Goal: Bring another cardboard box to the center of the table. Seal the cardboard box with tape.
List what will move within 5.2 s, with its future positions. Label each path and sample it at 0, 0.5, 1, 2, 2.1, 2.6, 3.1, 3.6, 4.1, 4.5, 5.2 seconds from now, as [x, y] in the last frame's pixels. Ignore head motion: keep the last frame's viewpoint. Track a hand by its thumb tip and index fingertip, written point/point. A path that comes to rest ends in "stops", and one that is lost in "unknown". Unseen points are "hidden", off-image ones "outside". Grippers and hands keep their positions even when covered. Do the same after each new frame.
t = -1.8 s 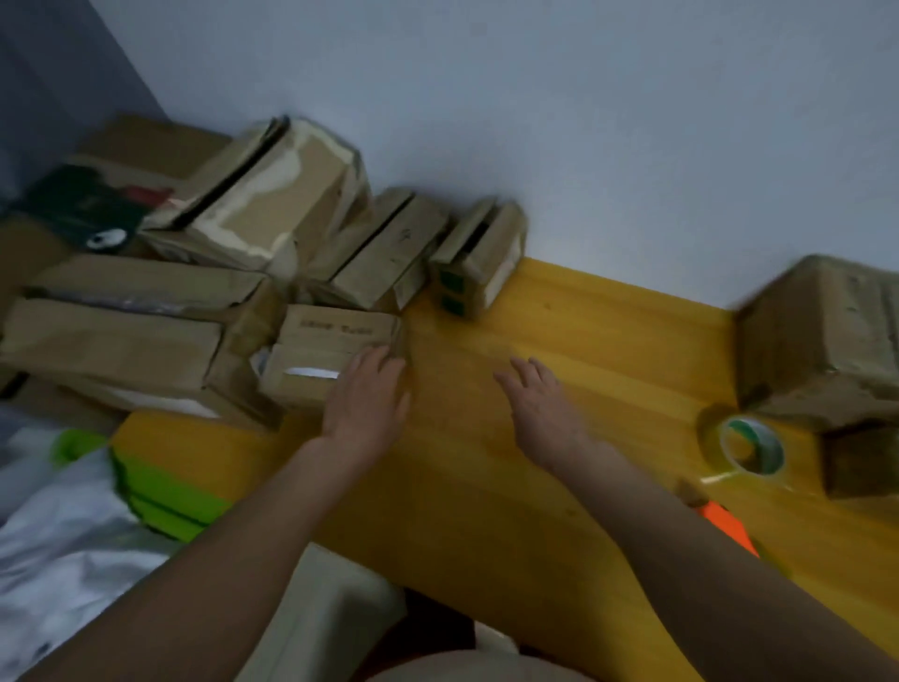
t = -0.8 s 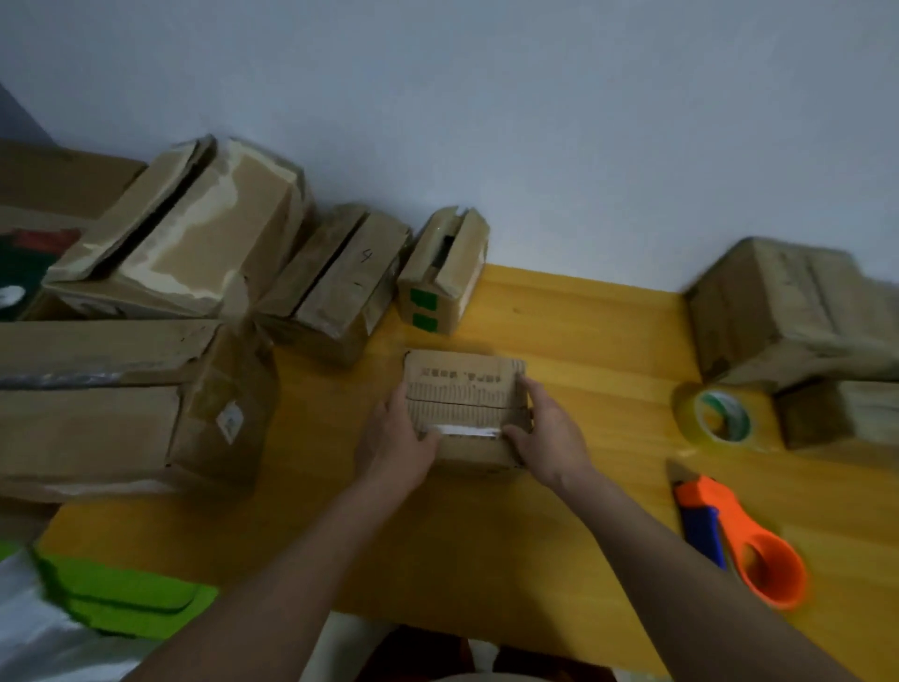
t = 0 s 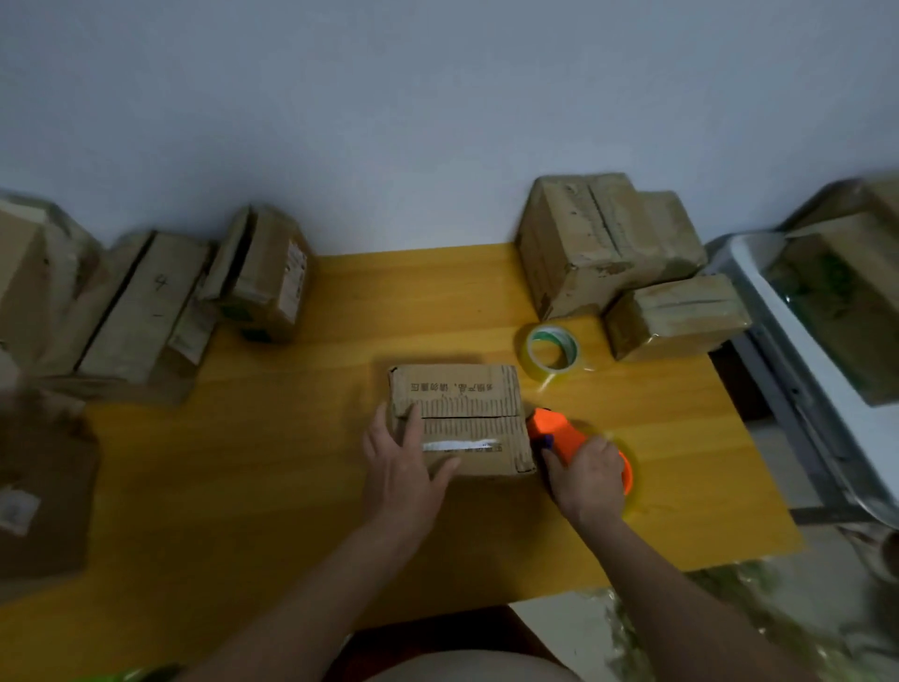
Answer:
orange and blue tape dispenser: [576, 447] [588, 443] [583, 449] [496, 467] [500, 472] [500, 422] [468, 405] [469, 406] [526, 411] [518, 405] [536, 397]
left hand: [454, 451]/[414, 397] [477, 462]/[462, 407] [509, 384]/[531, 392] [429, 410]/[424, 419] [408, 414]/[408, 419] [374, 397]/[388, 425] [375, 415]/[387, 446] [442, 466]/[407, 393] [445, 471]/[404, 390] [473, 476]/[418, 368] [490, 474]/[440, 366]
right hand: [549, 450]/[589, 448] [581, 476]/[604, 482] [602, 477]/[590, 461] [508, 446]/[522, 456] [509, 452]/[525, 459] [478, 393]/[518, 398] [447, 384]/[500, 382] [444, 383]/[500, 381] [498, 399]/[545, 385] [492, 392]/[540, 381] [507, 390]/[547, 383]

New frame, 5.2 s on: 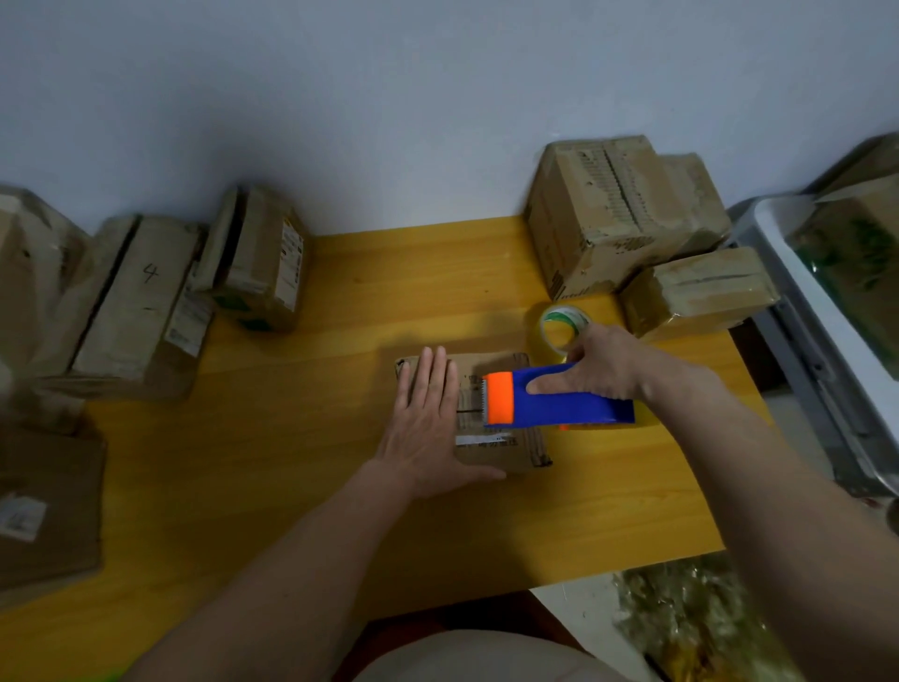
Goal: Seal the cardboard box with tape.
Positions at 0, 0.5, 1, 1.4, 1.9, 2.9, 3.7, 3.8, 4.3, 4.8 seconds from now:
orange and blue tape dispenser: [558, 397] [605, 390] [609, 396] [641, 396] [636, 401] [633, 411] [615, 432] stops
left hand: [506, 469]/[450, 356] [503, 468]/[452, 359] [517, 420]/[485, 351] [521, 422]/[483, 350] [521, 474]/[489, 361] [522, 474]/[474, 358] [518, 459]/[467, 364] [506, 449]/[463, 372] [450, 403]/[429, 386] [466, 393]/[453, 398]
right hand: [523, 384]/[564, 373] [569, 375]/[610, 373] [578, 380]/[608, 381] [620, 386]/[643, 392] [608, 387]/[639, 392] [604, 392]/[654, 403] [619, 408]/[652, 454] [617, 406]/[650, 452] [625, 405]/[658, 454] [622, 401]/[654, 449]

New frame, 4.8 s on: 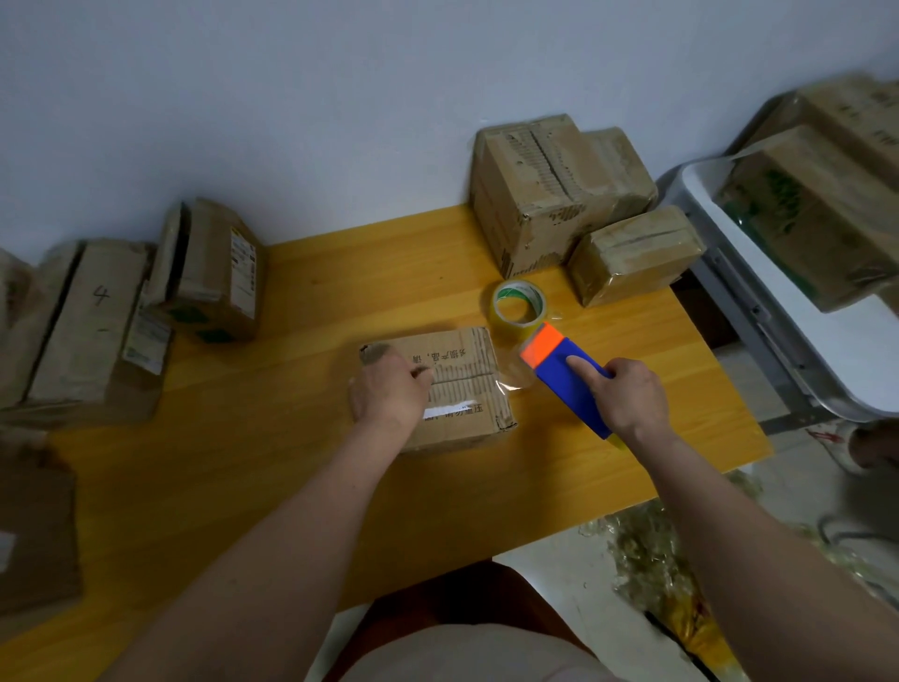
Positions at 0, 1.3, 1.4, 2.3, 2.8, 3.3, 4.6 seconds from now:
orange and blue tape dispenser: [570, 380] [566, 367] [567, 366] [584, 366] [606, 340] [562, 361] [554, 419]
left hand: [425, 368]/[414, 375] [343, 390]/[330, 380] [348, 392]/[344, 383] [452, 389]/[398, 333] [448, 372]/[391, 324] [433, 365]/[383, 320] [445, 401]/[363, 337]
right hand: [570, 355]/[604, 394] [540, 339]/[592, 366] [541, 340]/[594, 366] [556, 340]/[593, 362] [581, 309]/[626, 333] [564, 355]/[586, 365] [461, 360]/[472, 349]

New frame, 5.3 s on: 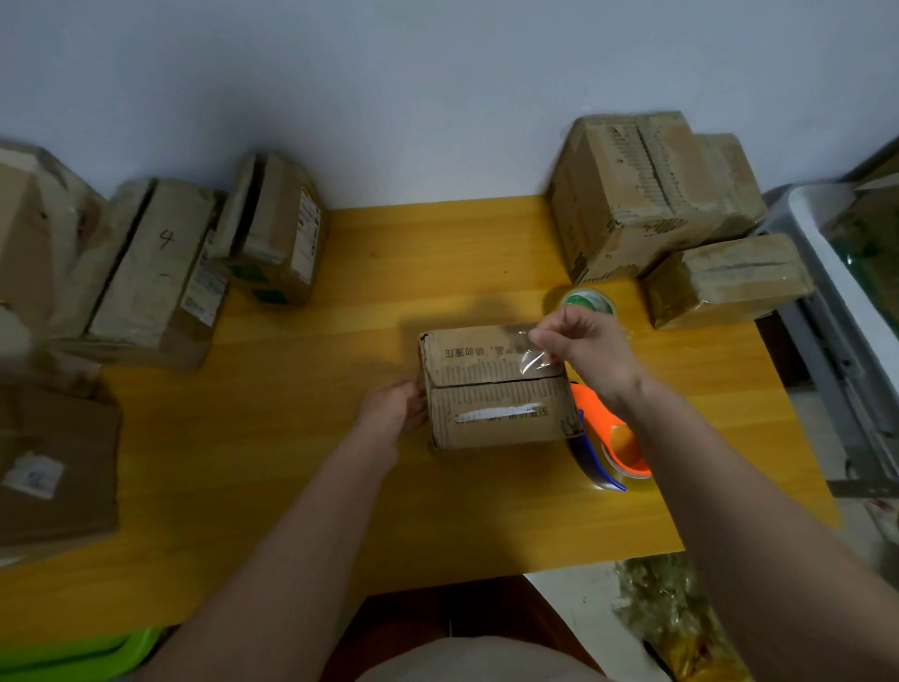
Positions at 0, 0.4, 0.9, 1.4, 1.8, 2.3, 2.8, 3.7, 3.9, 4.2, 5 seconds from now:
small cardboard box with printed text and white strip: [499, 385] [499, 385] [499, 385] [499, 385] [499, 385] [499, 385] [471, 388] stops
left hand: [414, 391]/[423, 389] [405, 388]/[457, 363] [405, 399]/[412, 397] [396, 424]/[382, 419] [372, 455]/[364, 394] [376, 418]/[377, 396] [384, 391]/[357, 366] [384, 423]/[386, 409] [362, 416]/[347, 389] [422, 406]/[387, 380] [393, 378]/[377, 360]
right hand: [531, 337]/[540, 341] [483, 325]/[491, 326] [431, 340]/[440, 342] [368, 366]/[382, 366] [386, 355]/[402, 358] [525, 332]/[534, 346] [546, 347]/[539, 354] [527, 352]/[521, 365] [525, 350]/[517, 362] [518, 357]/[506, 359] [517, 364]/[504, 381]

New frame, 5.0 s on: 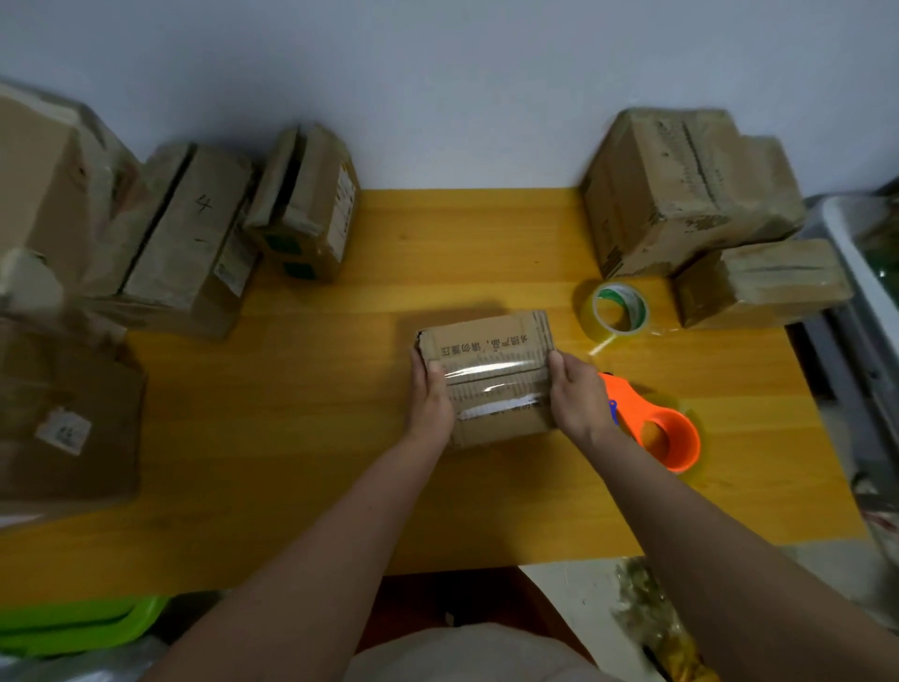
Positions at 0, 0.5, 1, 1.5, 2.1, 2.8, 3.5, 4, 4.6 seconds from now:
small cardboard box with printed text and white strip: [487, 377] [493, 386] [488, 383] [460, 388] [458, 389] [464, 387] [461, 381] [462, 335] [460, 334]
orange and blue tape dispenser: [646, 422] [646, 422] [646, 422] [646, 422] [646, 422] [646, 422] [646, 422] [641, 422] [625, 447]
left hand: [430, 357]/[411, 339] [432, 354]/[430, 338] [431, 346]/[430, 329] [439, 319]/[440, 317] [437, 318]/[442, 317] [433, 317]/[444, 315] [459, 349]/[433, 313] [429, 403]/[495, 353] [541, 400]/[569, 384]
right hand: [555, 351]/[539, 368] [567, 372]/[542, 386] [516, 380]/[513, 340] [469, 403]/[464, 366] [455, 380]/[454, 332] [452, 470]/[461, 415] [518, 452]/[532, 389] [614, 447]/[643, 436] [637, 489]/[626, 462]

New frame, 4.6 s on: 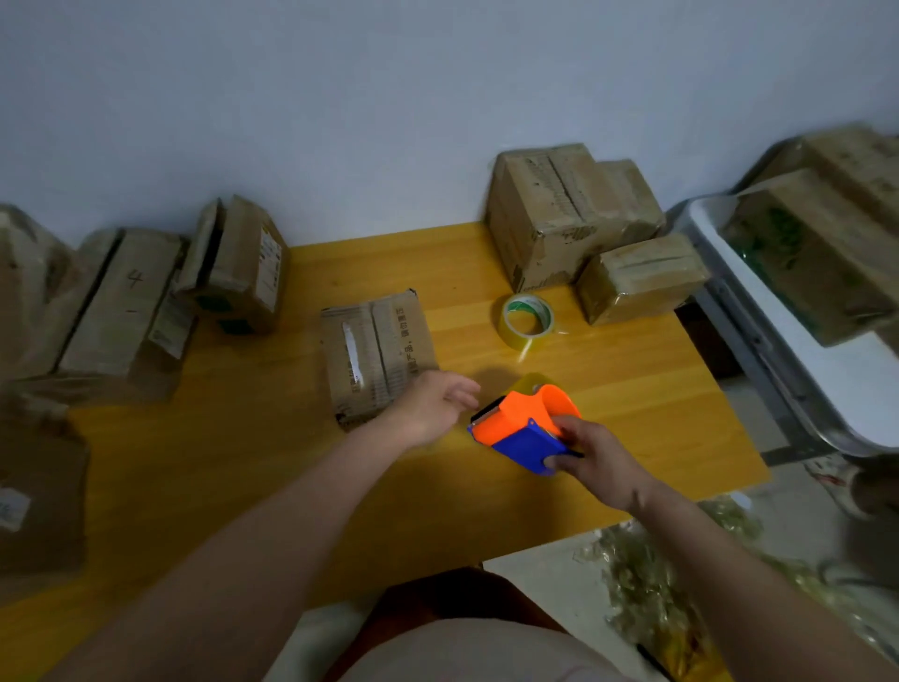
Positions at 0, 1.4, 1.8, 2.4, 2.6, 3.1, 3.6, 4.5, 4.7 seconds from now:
orange and blue tape dispenser: [527, 427] [442, 453] [426, 423] [426, 408] [422, 406] [433, 405] [490, 385] [490, 373] [518, 367]
left hand: [451, 400]/[476, 383] [333, 438]/[341, 439] [320, 426]/[326, 423] [311, 418]/[320, 417] [324, 416]/[327, 416] [353, 445]/[358, 389] [345, 460]/[359, 395] [390, 463]/[401, 385] [400, 467]/[402, 387]
right hand: [550, 465]/[537, 443] [434, 468]/[445, 454] [413, 433]/[436, 417] [402, 416]/[438, 393] [398, 414]/[436, 385] [406, 409]/[446, 383] [464, 392]/[504, 374] [471, 383]/[494, 368] [503, 377]/[516, 360]

